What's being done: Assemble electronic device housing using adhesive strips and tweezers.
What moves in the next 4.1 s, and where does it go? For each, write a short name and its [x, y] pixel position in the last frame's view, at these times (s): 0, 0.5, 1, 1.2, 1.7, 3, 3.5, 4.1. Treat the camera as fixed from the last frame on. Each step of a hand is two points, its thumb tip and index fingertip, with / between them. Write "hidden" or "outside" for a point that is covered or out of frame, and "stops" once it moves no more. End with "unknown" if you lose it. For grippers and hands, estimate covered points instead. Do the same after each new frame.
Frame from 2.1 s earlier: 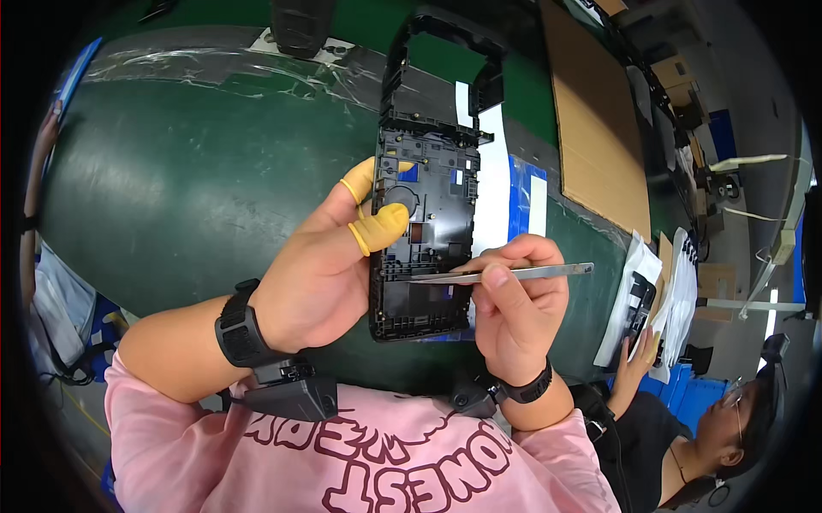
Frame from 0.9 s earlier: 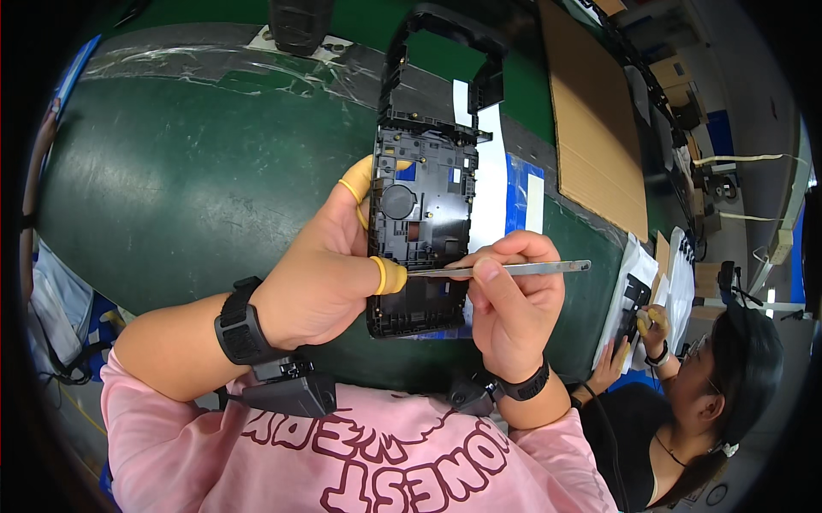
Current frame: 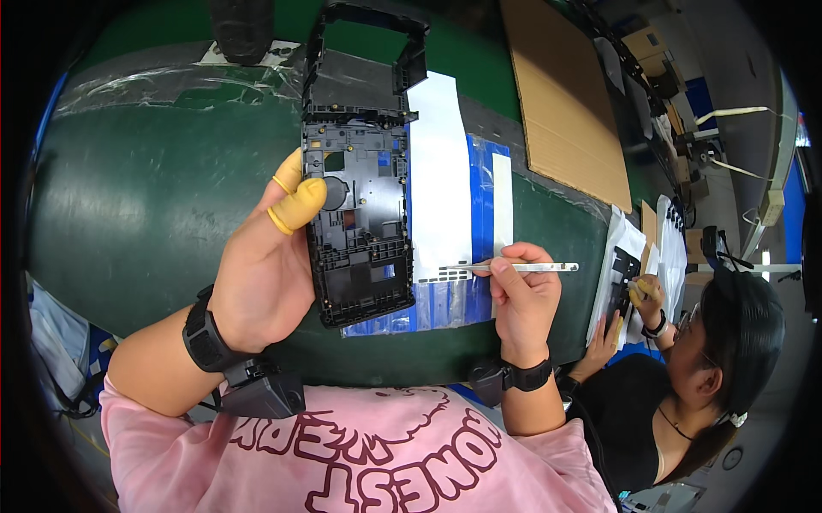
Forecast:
black plastic device housing: [360, 180] [351, 196] [325, 196] [324, 196] [324, 196] [405, 91] outside hidden
metal tweezers: [514, 267] [505, 278] [455, 248] [455, 247] [456, 245] [582, 271] [534, 220] hidden
left hand: [321, 183]/[347, 142] [323, 192]/[359, 158] [324, 195]/[361, 160] [322, 196]/[360, 158] [322, 197]/[359, 158] [385, 121]/[403, 84] [229, 136]/[220, 59] [113, 225]/[103, 187]
right hand: [498, 261]/[507, 246] [492, 281]/[512, 242] [444, 249]/[460, 213] [442, 247]/[460, 211] [444, 243]/[459, 212] [578, 261]/[583, 253] [521, 243]/[539, 230] unknown

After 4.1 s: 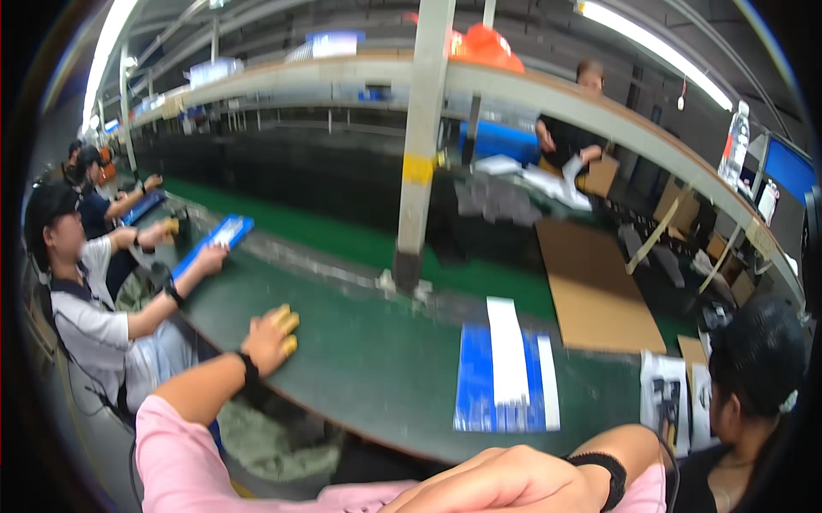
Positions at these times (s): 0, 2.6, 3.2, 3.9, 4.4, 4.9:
sheet of long black adhesive strips: hidden [389, 60] [387, 68] [392, 69] [422, 74] [406, 66]
left hand: [294, 343]/[294, 319] [303, 372]/[296, 347] [308, 367]/[300, 343] unknown
right hand: outside [383, 74]/[397, 76] [398, 78]/[412, 77] [400, 75]/[413, 73] [429, 54]/[432, 54] [408, 62]/[416, 62]

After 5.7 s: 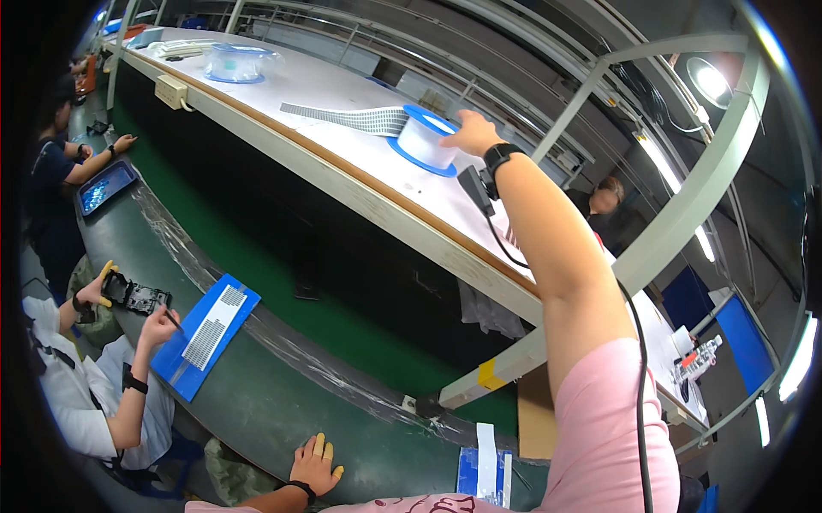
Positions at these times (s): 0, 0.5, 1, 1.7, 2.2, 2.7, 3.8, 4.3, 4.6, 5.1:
blue spool of adhesive pads: [428, 140] [456, 159] [466, 171] stops
white strip of black adhesive pads: [343, 117] [343, 117] [325, 113] [395, 268] [426, 307] [405, 320] [418, 294] [423, 273] [423, 270] [404, 225]
black-handled scissors: hidden hidden hidden hidden [198, 59] [358, 135] [379, 173] [497, 222] [583, 383] [583, 454]
left hand: [340, 470]/[328, 446] [344, 468]/[332, 445] [346, 467]/[333, 445] [316, 256]/[304, 216] [450, 253]/[455, 245] [425, 263]/[427, 250] [433, 264]/[431, 259] [439, 238]/[439, 239] [431, 221]/[427, 221] [473, 170]/[445, 130]
right hand: [447, 148]/[459, 127] [461, 142]/[449, 112] [330, 124]/[344, 111] [417, 294]/[404, 281] [506, 441]/[485, 415] [355, 137]/[361, 139] [378, 184]/[397, 181] [464, 231]/[461, 235] [518, 408]/[514, 389] [544, 480]/[539, 468]

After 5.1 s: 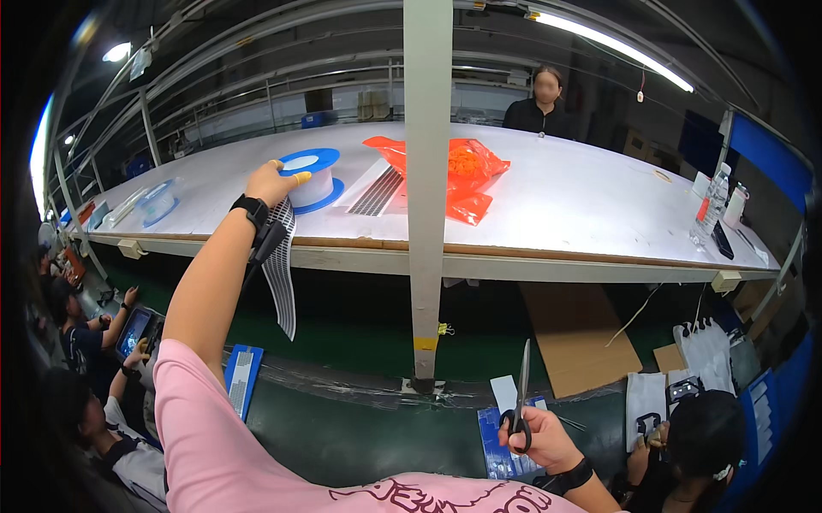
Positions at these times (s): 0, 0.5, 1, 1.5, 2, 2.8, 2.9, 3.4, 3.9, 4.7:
white strip of black adhesive pads: [279, 250] [240, 244] [263, 342] [263, 359] [261, 379] [262, 376] [260, 379] [257, 382] stops
black-handled scissors: [520, 404] [494, 427] [398, 392] [345, 377] [294, 390] [278, 393] [275, 393] [271, 395] [273, 396] [258, 400]
left hand: [306, 175]/[276, 160] [249, 206]/[232, 187] [268, 356]/[276, 345] [270, 374]/[280, 363] [265, 389]/[279, 381] [269, 397]/[282, 387] [267, 396]/[280, 387] [264, 399]/[277, 388] stops
right hand: [514, 438]/[509, 423] [497, 458]/[495, 444] [435, 416]/[430, 408] [392, 395]/[389, 384] [348, 401]/[347, 391] [326, 391]/[345, 395] [324, 389]/[344, 394] [330, 388]/[339, 394] [334, 391]/[343, 396] [323, 386]/[334, 400]

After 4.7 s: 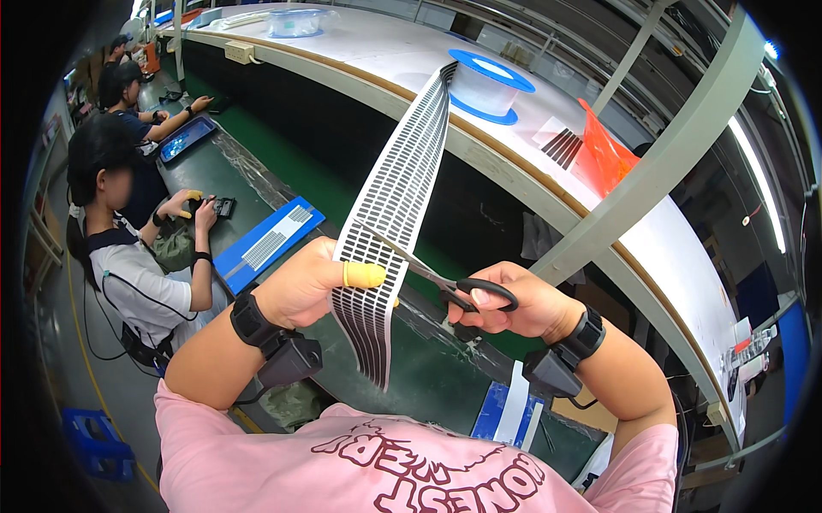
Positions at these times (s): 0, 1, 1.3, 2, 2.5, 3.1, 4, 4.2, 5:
white strip of black adhesive pads: [375, 254] [371, 258] [367, 256] [369, 253] [370, 251] [370, 247] [370, 258] [369, 259] [348, 212]
black-handled scissors: [444, 283] [455, 283] [445, 275] [423, 270] [411, 256] [405, 247] [399, 250] [397, 249] [489, 224]
right hand: [470, 295]/[458, 313] [469, 305]/[466, 305] [461, 296]/[459, 301] [439, 290]/[453, 302] [434, 274]/[445, 292] [426, 257]/[433, 285] [421, 268]/[424, 283] [415, 265]/[424, 283] [501, 246]/[492, 273]

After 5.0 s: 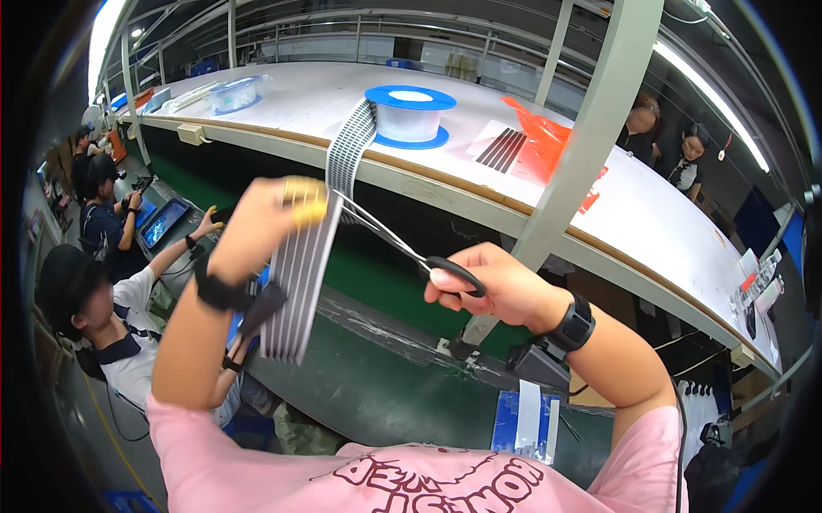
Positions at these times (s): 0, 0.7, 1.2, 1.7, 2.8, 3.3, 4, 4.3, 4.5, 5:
white strip of black adhesive pads: [298, 276] [419, 170] [363, 185] [357, 318] [354, 308] [353, 306] [352, 318] stops
black-handled scissors: [417, 258] [539, 359] [544, 388] [461, 313] [429, 323] [434, 323] [436, 323] [431, 324] [428, 324] [413, 322]
left hand: [320, 215]/[326, 202] [448, 122]/[446, 123] [375, 167]/[375, 165] [355, 315]/[360, 300] [352, 339]/[355, 321] stops
right hand: [430, 277]/[436, 302] [552, 385]/[543, 392] [558, 415]/[544, 409] [480, 337]/[470, 342] [439, 342]/[442, 347] [442, 341]/[445, 346] [447, 343]/[451, 345] [447, 343]/[453, 348] [446, 344]/[450, 346] [432, 341]/[438, 345]

